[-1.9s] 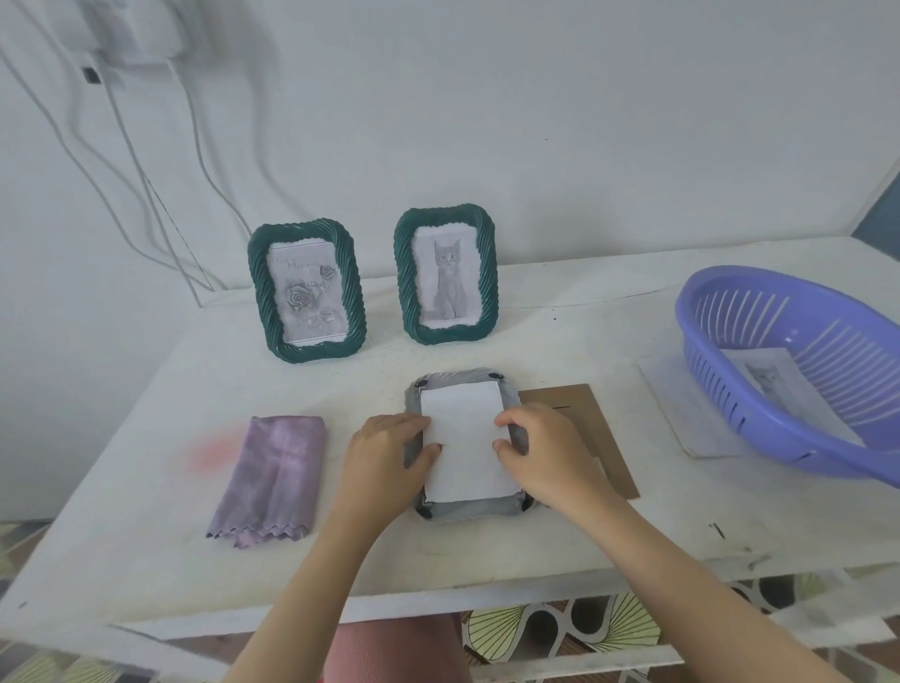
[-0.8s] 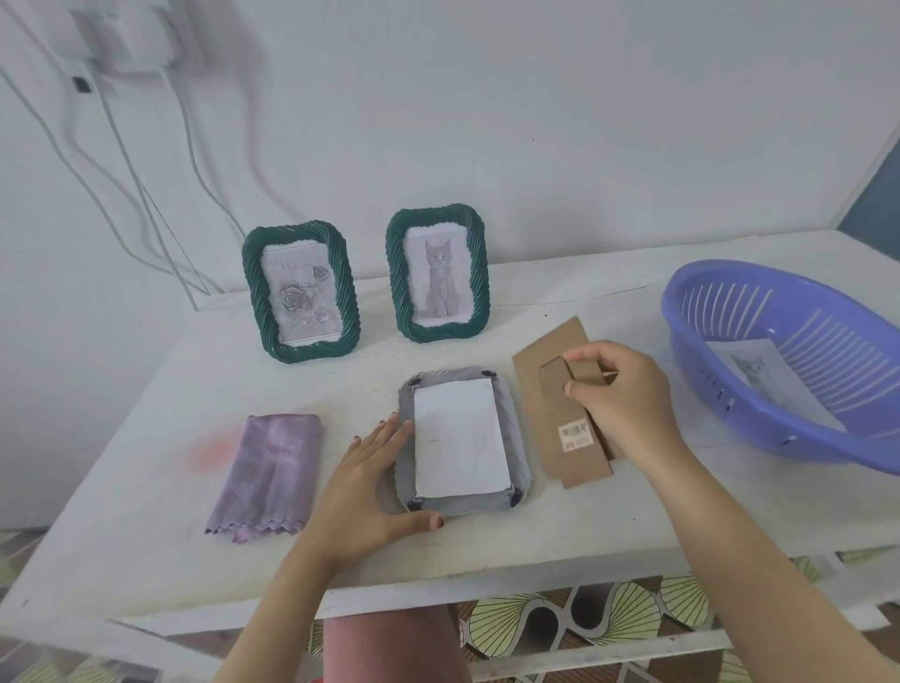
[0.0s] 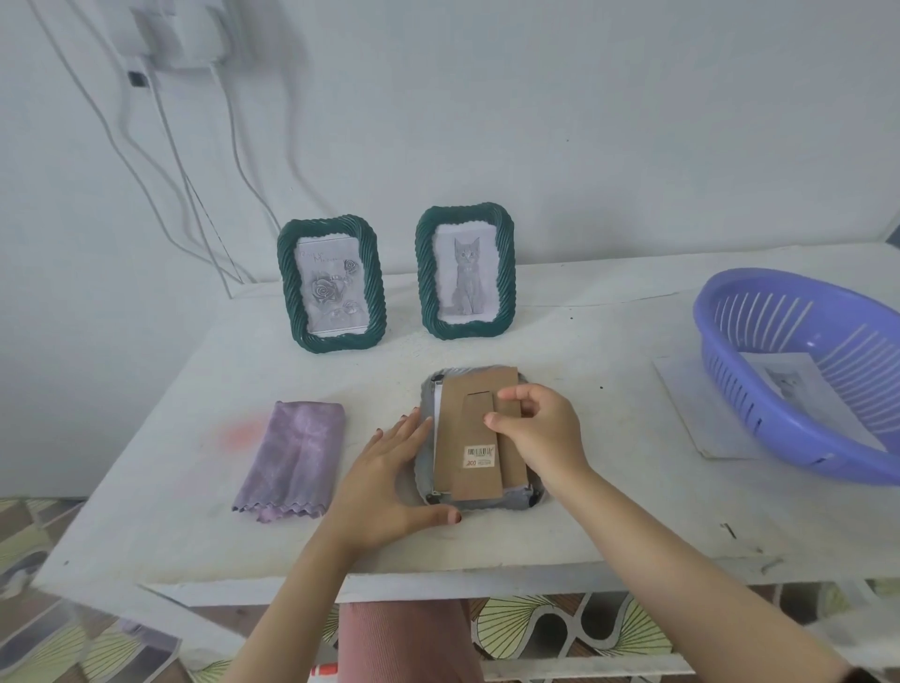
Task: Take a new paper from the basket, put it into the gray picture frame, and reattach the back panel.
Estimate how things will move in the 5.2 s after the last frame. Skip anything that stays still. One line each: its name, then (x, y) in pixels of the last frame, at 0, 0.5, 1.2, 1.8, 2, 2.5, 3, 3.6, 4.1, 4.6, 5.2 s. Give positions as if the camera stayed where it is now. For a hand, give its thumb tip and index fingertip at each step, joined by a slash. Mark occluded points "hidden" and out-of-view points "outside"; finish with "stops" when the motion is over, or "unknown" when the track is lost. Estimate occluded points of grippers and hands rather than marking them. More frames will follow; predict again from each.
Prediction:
left hand: (465, 513)/(435, 409) (466, 513)/(438, 414) (463, 513)/(436, 412) (462, 470)/(449, 421) (458, 466)/(449, 422) (468, 438)/(441, 368) (466, 440)/(444, 364) (468, 438)/(452, 377) (467, 438)/(443, 367) (462, 433)/(445, 368) (443, 504)/(458, 455)
right hand: (485, 415)/(497, 395) (481, 414)/(511, 367) (481, 415)/(502, 385) (483, 415)/(504, 401) (484, 415)/(507, 402) (480, 422)/(513, 360) (482, 425)/(511, 360) (481, 426)/(504, 371) (481, 426)/(507, 368) (501, 414)/(506, 368) (519, 501)/(503, 453)

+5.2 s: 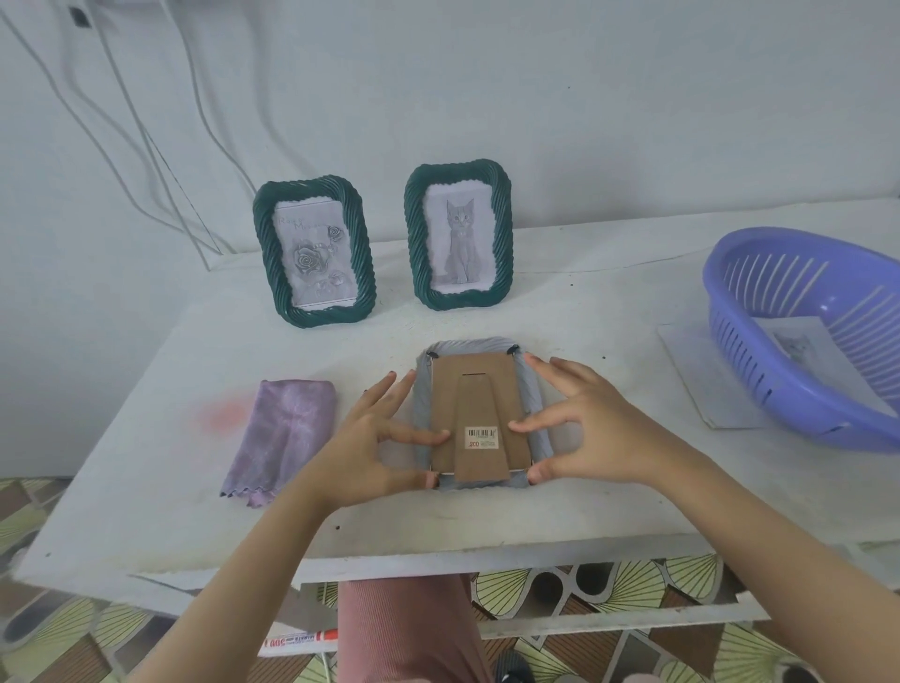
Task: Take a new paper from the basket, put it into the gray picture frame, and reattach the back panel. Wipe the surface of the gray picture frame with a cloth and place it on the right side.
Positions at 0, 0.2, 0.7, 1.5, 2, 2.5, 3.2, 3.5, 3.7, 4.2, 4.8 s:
gray picture frame: (480, 414) (480, 414) (480, 414) (480, 414) (480, 414) (471, 383) (469, 411) (472, 420) stops
brown cardboard back panel: (480, 414) (480, 413) (480, 414) (479, 414) (478, 414) (475, 366) hidden hidden hidden hidden hidden
purple cloth: (281, 439) (281, 439) (281, 439) (281, 439) (281, 439) (281, 439) (281, 439) (281, 439) (281, 439) (302, 457) (439, 414)
left hand: (442, 485)/(456, 434) (443, 481)/(456, 438) (443, 462)/(456, 437) (445, 466)/(463, 427) (446, 458)/(462, 428) (540, 383)/(476, 374) (409, 395)/(413, 376) (412, 418)/(410, 409) (346, 401)/(356, 380) (289, 425)/(317, 397) (412, 390)/(412, 348)
right hand: (521, 480)/(503, 430) (520, 479)/(502, 431) (518, 468)/(503, 430) (518, 473)/(517, 442) (530, 426)/(508, 399) (597, 334)/(543, 326) (534, 412)/(528, 372) (518, 443)/(512, 384) (518, 441)/(512, 386) (518, 442)/(512, 385) (449, 401)/(471, 333)

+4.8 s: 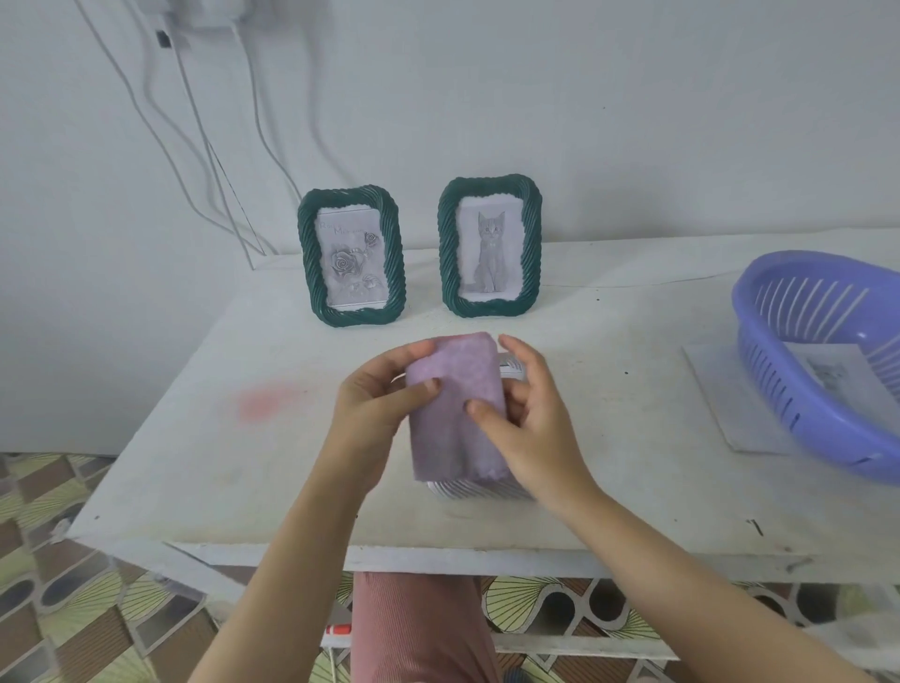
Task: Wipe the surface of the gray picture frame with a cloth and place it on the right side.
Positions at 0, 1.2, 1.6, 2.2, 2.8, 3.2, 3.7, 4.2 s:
gray picture frame: (485, 487) (485, 487) (485, 487) (485, 487) (485, 487) (485, 487) (485, 487) (484, 425)
purple cloth: (458, 408) (469, 440) (490, 419) (494, 475) (469, 433) (506, 472) (477, 436) (319, 401)
left hand: (434, 389)/(437, 349) (459, 481)/(436, 398) (461, 482)/(437, 399) (461, 483)/(437, 399) (460, 481)/(440, 402) (458, 489)/(438, 401) (456, 441)/(436, 365) (303, 394)/(287, 339)
right hand: (470, 402)/(494, 338) (476, 464)/(449, 428) (493, 430)/(470, 396) (496, 488)/(466, 453) (469, 440)/(449, 406) (505, 472)/(488, 418) (483, 410)/(478, 376) (520, 418)/(510, 390)

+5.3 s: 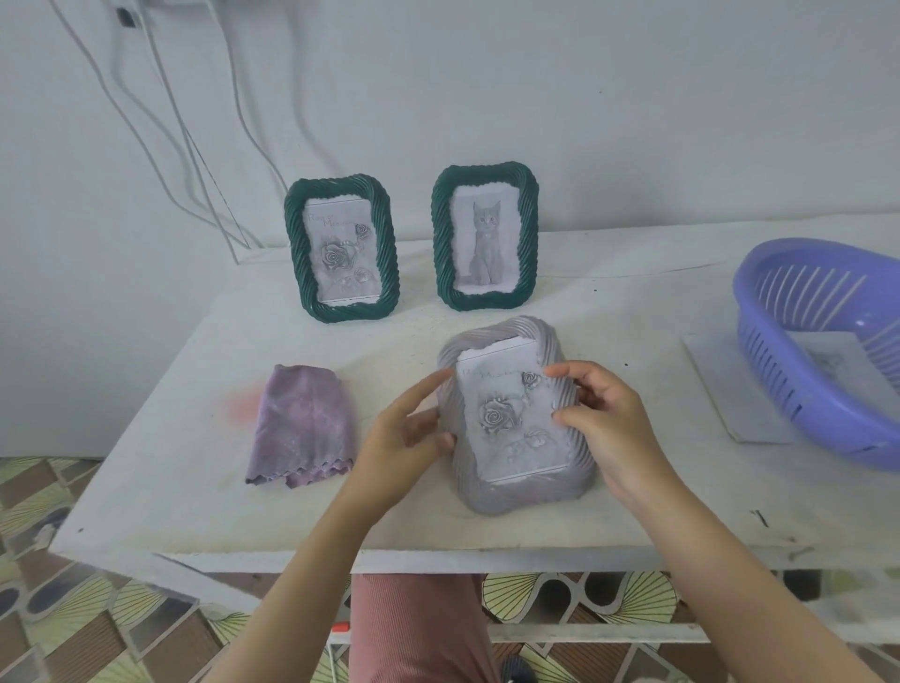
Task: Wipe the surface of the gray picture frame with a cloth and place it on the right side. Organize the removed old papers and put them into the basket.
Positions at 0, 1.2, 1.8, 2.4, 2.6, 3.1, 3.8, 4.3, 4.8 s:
gray picture frame: (515, 415) (605, 295) (659, 212) (652, 194) (650, 199) (655, 208) (711, 204) stops
purple plastic basket: (830, 349) (830, 349) (830, 349) (830, 349) (830, 349) (830, 349) outside outside outside
paper with cat sketch: (730, 390) (730, 390) (730, 390) (730, 390) (730, 390) (730, 390) (730, 390) (730, 390) (753, 388)
left hand: (452, 440)/(455, 373) (521, 321)/(533, 234) (568, 243)/(596, 158) (572, 239)/(594, 163) (569, 242)/(588, 168) (571, 252)/(589, 177) (649, 322)/(667, 296) (707, 352)/(687, 295) (703, 348)/(705, 304)
right hand: (557, 421)/(541, 377) (702, 231)/(678, 198) (753, 129)/(706, 139) (718, 142)/(681, 143) (708, 151)/(675, 151) (697, 171)/(680, 157) (790, 363)/(796, 301) (837, 361)/(857, 283) (875, 338)/outside

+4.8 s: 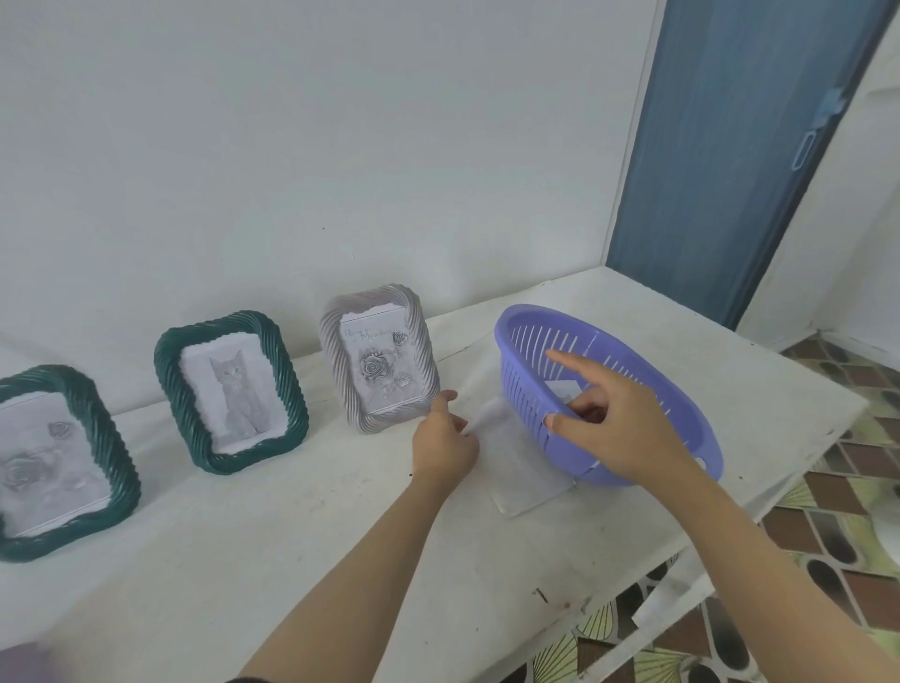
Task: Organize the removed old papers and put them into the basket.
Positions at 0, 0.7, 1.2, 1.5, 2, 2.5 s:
purple plastic basket: (607, 397) (589, 414) (599, 423) stops
paper with cat sketch: (515, 456) (419, 411) (492, 359) (517, 366) (537, 388) (565, 396)
left hand: (464, 438)/(457, 396) (382, 408)/(394, 375) (432, 371)/(436, 327) (487, 336)/(468, 312) (498, 393)/(507, 366) (524, 422)/(513, 383)
right hand: (547, 414)/(545, 347) (512, 467)/(507, 404) (556, 372)/(585, 321) (578, 390)/(581, 339) (574, 384)/(582, 353) (622, 389)/(596, 376)

